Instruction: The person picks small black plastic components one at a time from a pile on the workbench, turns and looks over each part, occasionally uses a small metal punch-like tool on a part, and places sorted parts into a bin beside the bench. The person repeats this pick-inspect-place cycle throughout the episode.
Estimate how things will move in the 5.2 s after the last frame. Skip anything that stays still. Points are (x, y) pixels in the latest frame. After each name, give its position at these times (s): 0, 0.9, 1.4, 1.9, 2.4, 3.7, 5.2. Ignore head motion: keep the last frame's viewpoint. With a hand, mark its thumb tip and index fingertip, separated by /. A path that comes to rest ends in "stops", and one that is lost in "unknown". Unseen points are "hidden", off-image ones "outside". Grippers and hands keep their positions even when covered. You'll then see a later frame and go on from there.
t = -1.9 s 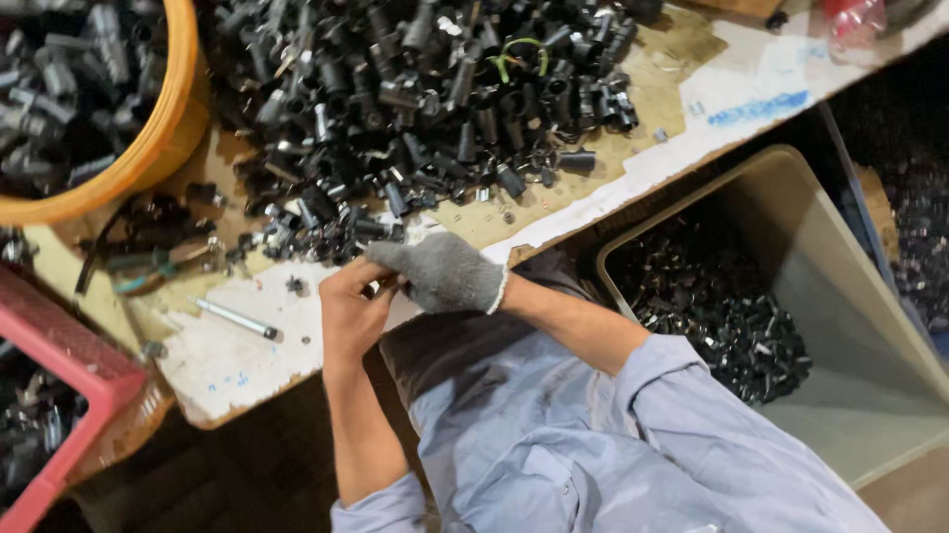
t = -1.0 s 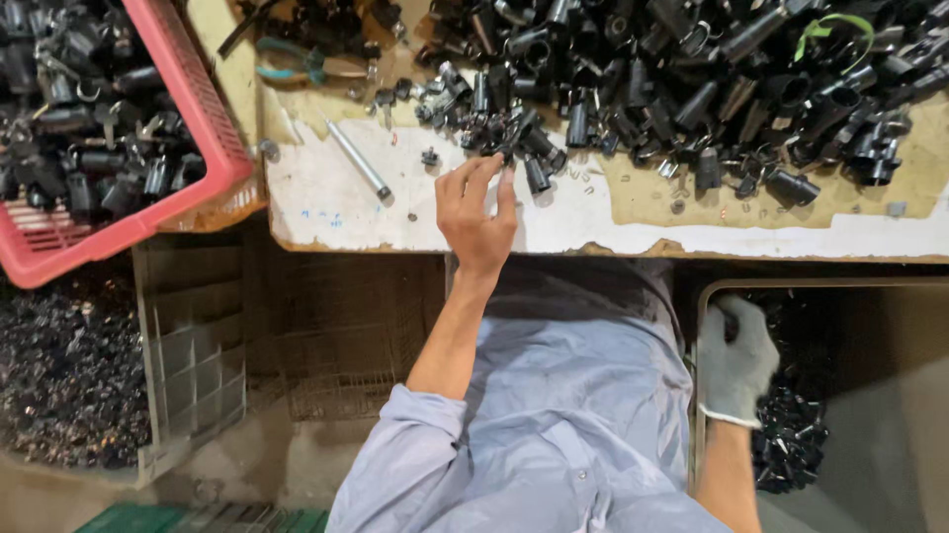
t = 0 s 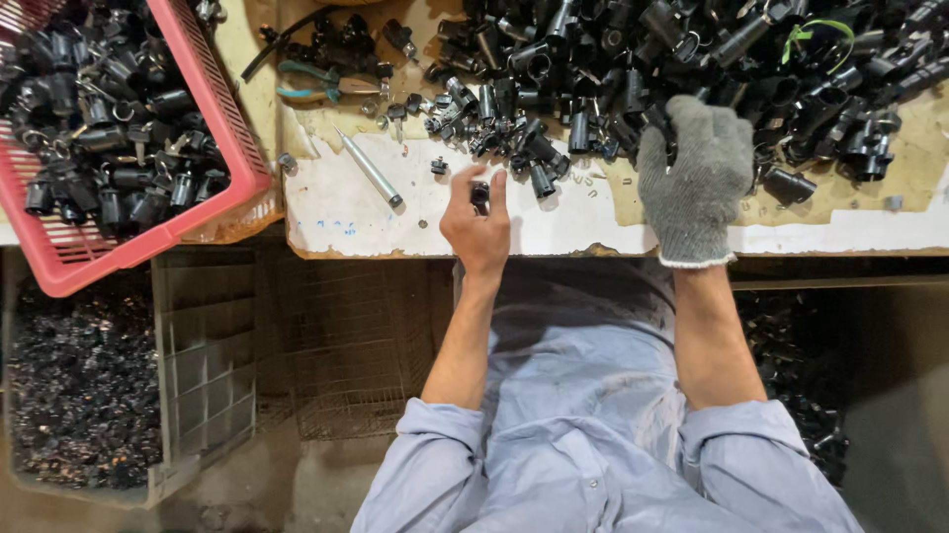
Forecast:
small black switch insert with metal contacts: (479, 192) (504, 178) (512, 174) (516, 189) (518, 182) hidden hidden
black cylindrical lock housing: (669, 145) (604, 211) (670, 246) (623, 230) (581, 216) (609, 231) hidden
left hand: (500, 175)/(485, 171) (514, 181)/(497, 181) (515, 180)/(501, 178) (523, 191)/(510, 190) (522, 189)/(514, 183) (514, 169)/(511, 152) (489, 165)/(481, 142)
right hand: (660, 129)/(675, 115) (578, 204)/(592, 186) (642, 229)/(652, 226) unknown

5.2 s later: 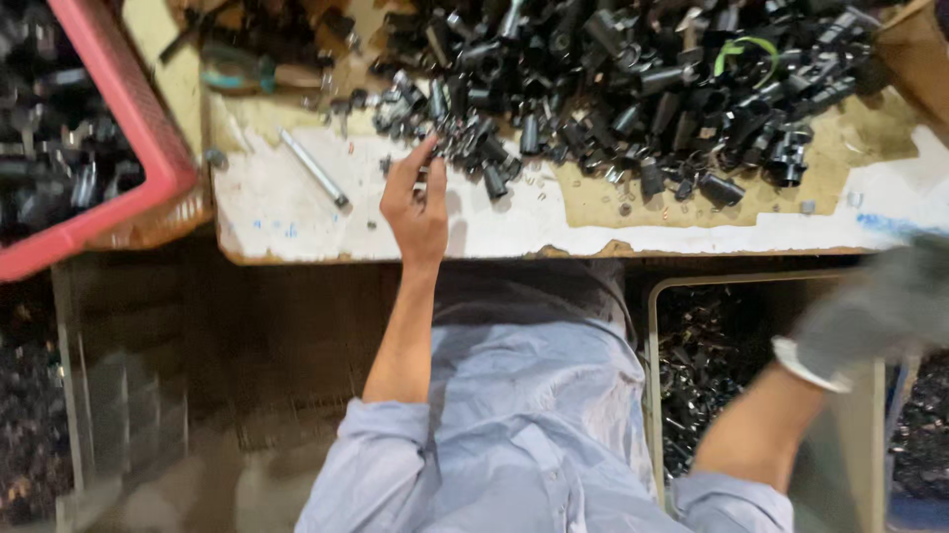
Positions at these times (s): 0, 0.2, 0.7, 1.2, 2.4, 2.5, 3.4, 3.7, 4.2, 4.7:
small black switch insert with metal contacts: hidden hidden (457, 150) (462, 152) (500, 186) (521, 203) hidden hidden hidden hidden
black cylindrical lock housing: hidden hidden hidden (590, 140) (541, 211) (542, 216) (608, 235) hidden hidden hidden
left hand: (439, 164)/(431, 140) (437, 162)/(432, 140) (458, 162)/(448, 146) (463, 162)/(453, 145) (488, 201)/(483, 185) (514, 218)/(511, 206) (470, 191)/(468, 183) (447, 189)/(444, 182) (446, 161)/(438, 130) (442, 156)/(425, 144)
right hand: (877, 244)/(936, 231) (625, 181)/(649, 132) (570, 154)/(590, 101) (572, 146)/(590, 103) (524, 198)/(536, 171) (527, 203)/(536, 170) (581, 241)/(592, 215) (680, 309)/(681, 303) (618, 227)/(621, 213) (565, 167)/(577, 140)

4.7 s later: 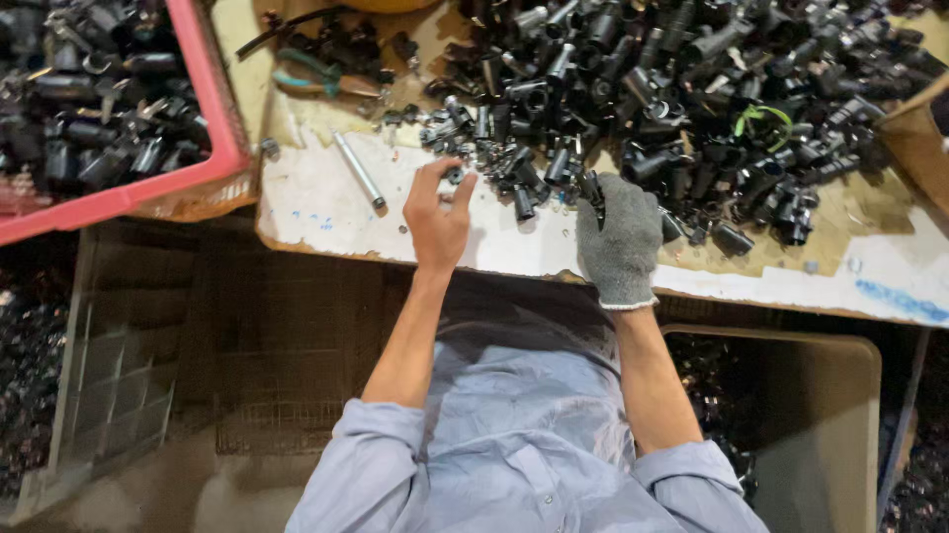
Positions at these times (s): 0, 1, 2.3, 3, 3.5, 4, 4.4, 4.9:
small black switch insert with metal contacts: (454, 175) (479, 195) (497, 190) (496, 192) (496, 187) (493, 190) (547, 240) hidden
black cylindrical lock housing: (595, 195) (633, 244) hidden hidden hidden hidden hidden hidden
black cylindrical lock housing: hidden hidden hidden hidden hidden (575, 246) (551, 246) (546, 246)
left hand: (475, 177)/(462, 163) (486, 197)/(472, 194) (503, 197)/(489, 191) (502, 197)/(489, 193) (504, 194)/(490, 186) (499, 194)/(486, 190) (544, 248)/(541, 239) (547, 249)/(551, 238)
right hand: (588, 202)/(603, 178) (589, 238)/(622, 229) (439, 315)/(428, 299) (644, 184)/(643, 154) (639, 180)/(657, 167) (551, 230)/(564, 235) (539, 244)/(550, 205) (536, 248)/(541, 201)

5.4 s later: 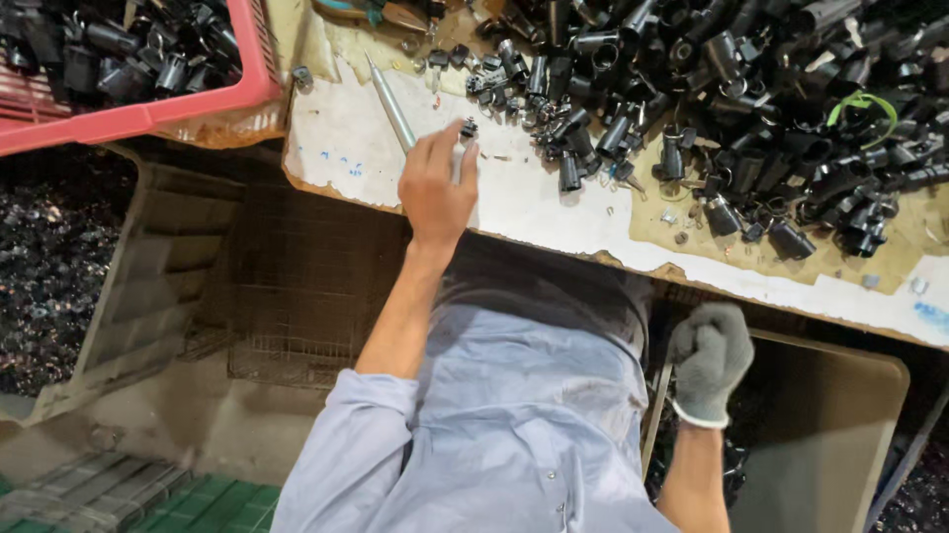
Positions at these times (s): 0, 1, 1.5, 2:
small black switch insert with metal contacts: (469, 129) (486, 145) (490, 147) (514, 190)
black cylindrical lock housing: hidden (713, 157) (589, 305) (631, 299)
left hand: (473, 147)/(462, 121) (487, 155)/(482, 145) (488, 151)/(484, 143) (500, 192)/(500, 187)
right hand: (707, 331)/(696, 328) (702, 164)/(725, 139) (562, 282)/(578, 294) (599, 291)/(608, 293)

